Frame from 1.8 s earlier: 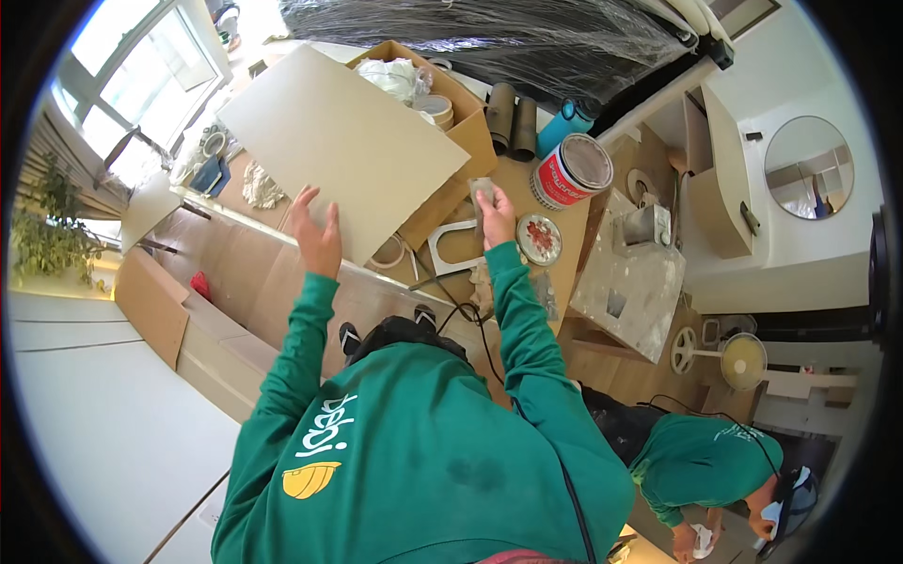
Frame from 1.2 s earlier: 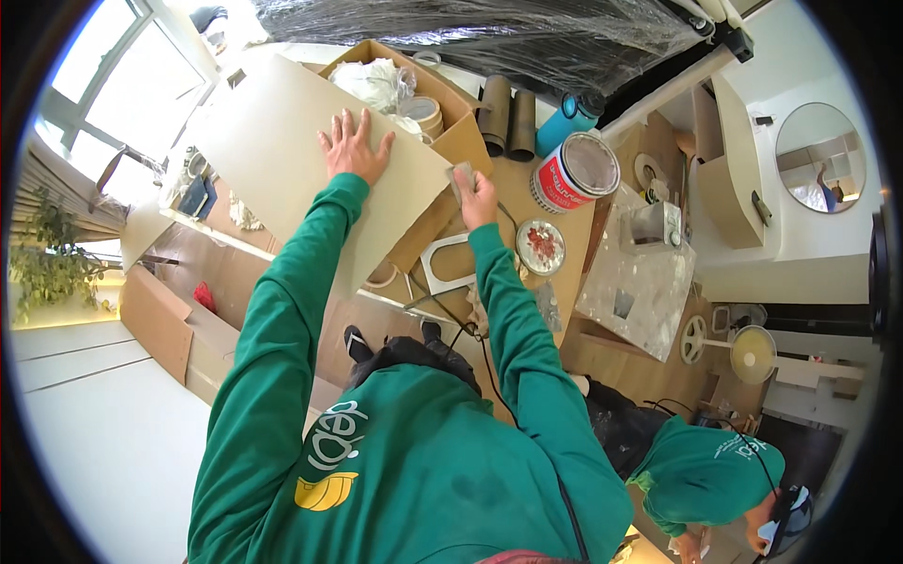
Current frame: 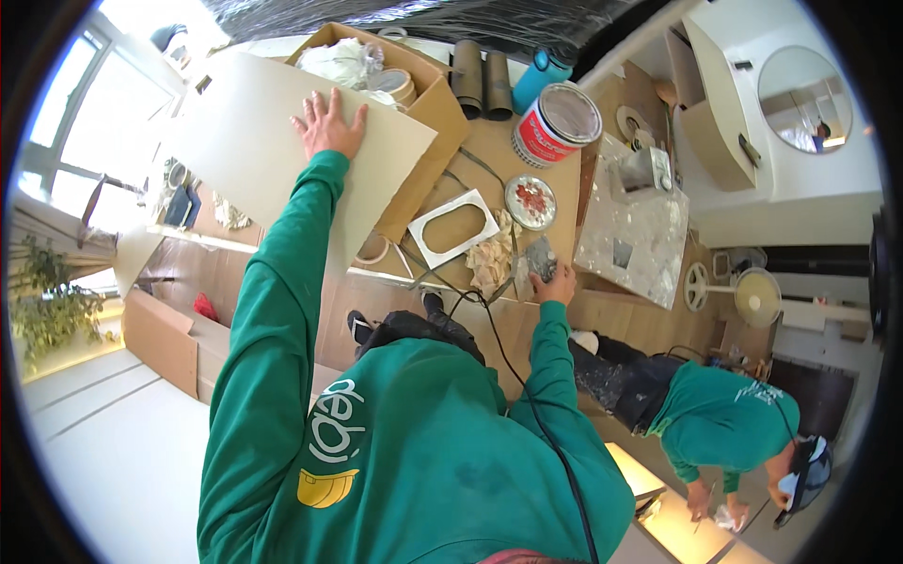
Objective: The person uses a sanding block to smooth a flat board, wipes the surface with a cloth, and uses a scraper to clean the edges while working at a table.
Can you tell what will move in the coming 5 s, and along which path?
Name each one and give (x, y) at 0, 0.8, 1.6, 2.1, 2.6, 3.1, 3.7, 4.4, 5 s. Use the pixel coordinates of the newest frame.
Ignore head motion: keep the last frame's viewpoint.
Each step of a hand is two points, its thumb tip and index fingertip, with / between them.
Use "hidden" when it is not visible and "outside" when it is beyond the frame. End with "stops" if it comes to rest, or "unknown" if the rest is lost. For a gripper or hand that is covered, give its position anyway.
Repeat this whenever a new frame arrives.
dark gray sanding block: hidden hidden hidden (237, 232) (237, 232) (290, 205) (271, 211) (340, 303) (399, 187)
worn gray sandpaper sheet: (542, 259) (546, 257) (549, 258) (443, 270) (366, 337) (541, 262) (546, 256) stops
left hand: (362, 109)/(332, 88) (362, 108)/(330, 86) (262, 222)/(260, 213) (324, 308)/(327, 288) (334, 337)/(339, 333) (312, 230)/(289, 210) (247, 224)/(245, 216) (327, 277)/(332, 276) (319, 220)/(337, 209)
right hand: (532, 276)/(560, 259) (549, 265)/(560, 254) (573, 256)/(570, 254) (438, 276)/(426, 275) (360, 357)/(365, 337) (502, 271)/(520, 257) (452, 349)/(463, 336) (346, 309)/(336, 270) (403, 217)/(392, 182)

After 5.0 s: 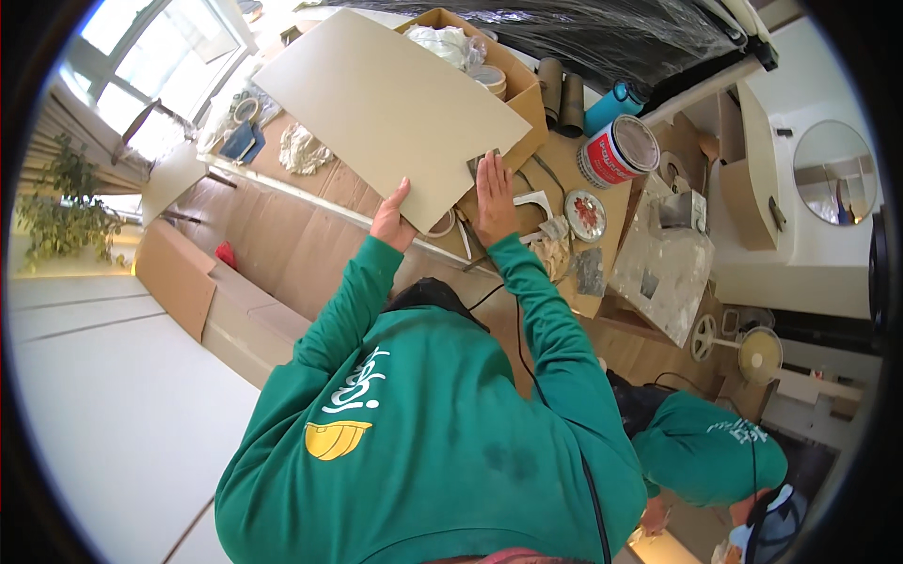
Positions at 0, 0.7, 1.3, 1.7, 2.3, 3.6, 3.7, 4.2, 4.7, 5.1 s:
dark gray sanding block: (483, 169) (498, 148) (476, 161) (506, 140) (498, 142) (419, 210) (414, 217) (484, 151) (418, 213) (460, 176)
left hand: (404, 179)/(420, 175) (394, 184)/(407, 181) (391, 189)/(400, 187) (388, 192)/(398, 190) (384, 193)/(393, 191) (389, 183)/(399, 183) (389, 186)/(399, 185) (393, 180)/(403, 180) (404, 175)/(415, 173) (404, 171)/(414, 171)
right hand: (483, 196)/(484, 162) (500, 173)/(501, 140) (466, 199)/(447, 177) (507, 161)/(512, 130) (505, 164)/(501, 134) (456, 209)/(449, 180) (432, 240)/(413, 220) (469, 183)/(473, 154) (430, 236)/(418, 210) (450, 202)/(461, 169)

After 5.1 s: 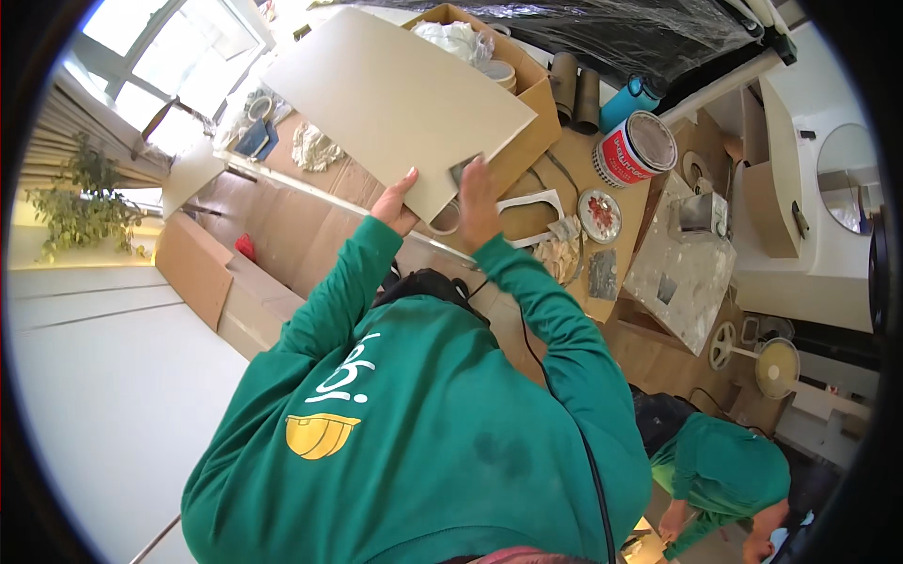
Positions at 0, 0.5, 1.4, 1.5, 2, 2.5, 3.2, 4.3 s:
dark gray sanding block: (467, 173) (469, 167) (427, 206) (452, 184) (528, 116) (564, 109) (553, 196) (541, 153)
left hand: (410, 169)/(421, 168) (411, 165)/(425, 165) (411, 169)/(425, 167) (413, 170)/(427, 169) (410, 176)/(423, 175) (406, 178)/(419, 177) (466, 99)/(470, 91) (526, 109)/(518, 105)
right hand: (456, 200)/(465, 167) (455, 210)/(454, 176) (452, 217)/(440, 188) (465, 208)/(449, 180) (533, 137)/(531, 105) (567, 130)/(573, 95) (560, 202)/(556, 183) (520, 156)/(547, 147)

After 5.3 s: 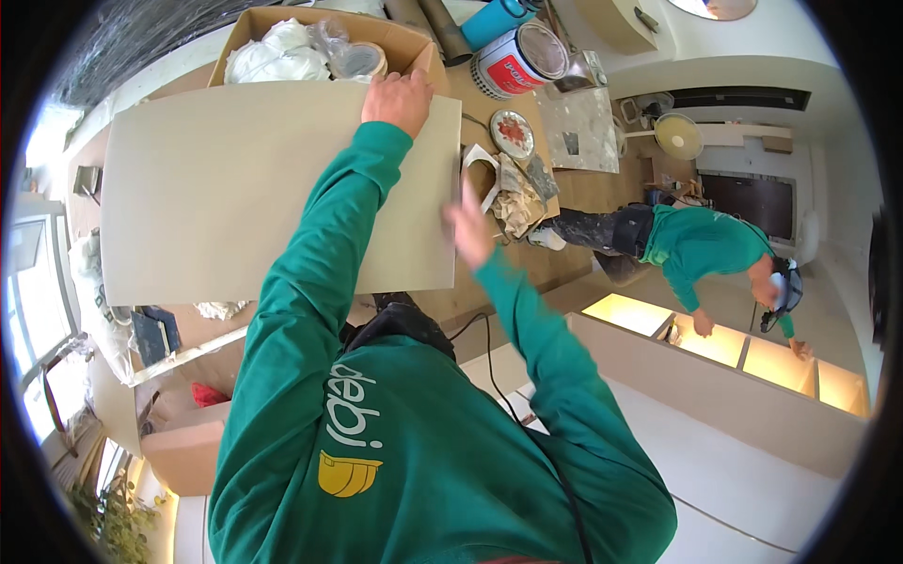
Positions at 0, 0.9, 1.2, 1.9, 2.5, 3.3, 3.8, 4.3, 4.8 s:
large beige board: (279, 190) (281, 189) (282, 187) (287, 176) (289, 178) (319, 180) (294, 174) stops
dark gray sanding block: (459, 183) (455, 251) (456, 130) (445, 236) (440, 187) (497, 322) (536, 308) (548, 307) (535, 293)
left hand: (433, 85)/(417, 84) (428, 85)/(411, 87) (428, 86)/(411, 89) (419, 89)/(403, 92) (417, 88)/(401, 91) (430, 114)/(451, 103) (402, 139)/(419, 145) (411, 240)/(415, 236) (421, 332)/(437, 318)
right hand: (449, 212)/(460, 171) (450, 283)/(458, 229) (448, 153)/(461, 114) (436, 257)/(450, 202) (429, 219)/(448, 172) (497, 340)/(500, 316) (539, 319)/(540, 301) (551, 318)/(551, 299) (542, 301)/(542, 283)

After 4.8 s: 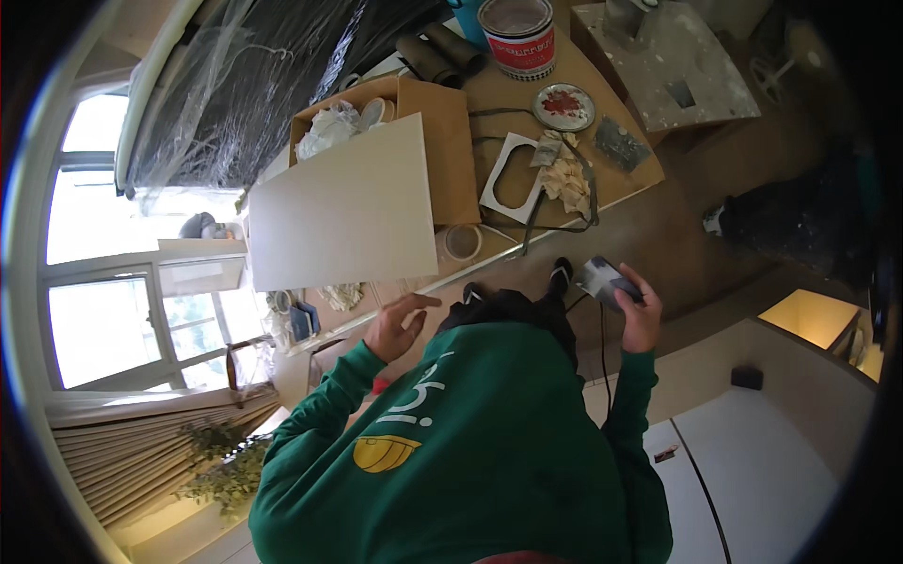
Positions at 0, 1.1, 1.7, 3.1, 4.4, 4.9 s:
dark gray sanding block: (610, 283) (455, 167) (440, 121) (444, 243) (470, 232) (440, 199)
left hand: (421, 314)/(436, 303) (386, 140)/(369, 129) (384, 139)/(371, 128) (444, 292)/(447, 265) (408, 283)/(401, 282) (411, 247)/(417, 237)
right hand: (617, 293)/(623, 270) (433, 171)/(453, 146) (421, 121)/(438, 94) (456, 235)/(428, 204) (477, 243)/(452, 225) (452, 203)/(425, 192)

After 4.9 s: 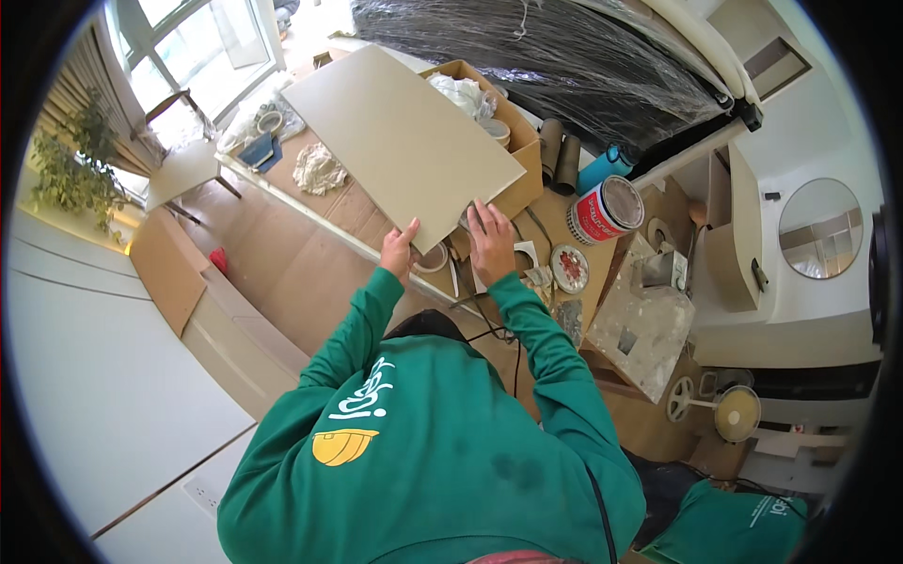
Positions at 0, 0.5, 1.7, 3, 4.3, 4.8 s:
dark gray sanding block: (473, 221) (433, 255) (547, 165) (487, 214) (535, 175) (502, 204)
right hand: (473, 232)/(473, 207) (452, 261)/(435, 237) (550, 178)/(549, 151) (501, 215)/(488, 190) (539, 189)/(533, 160) (509, 215)/(500, 187)

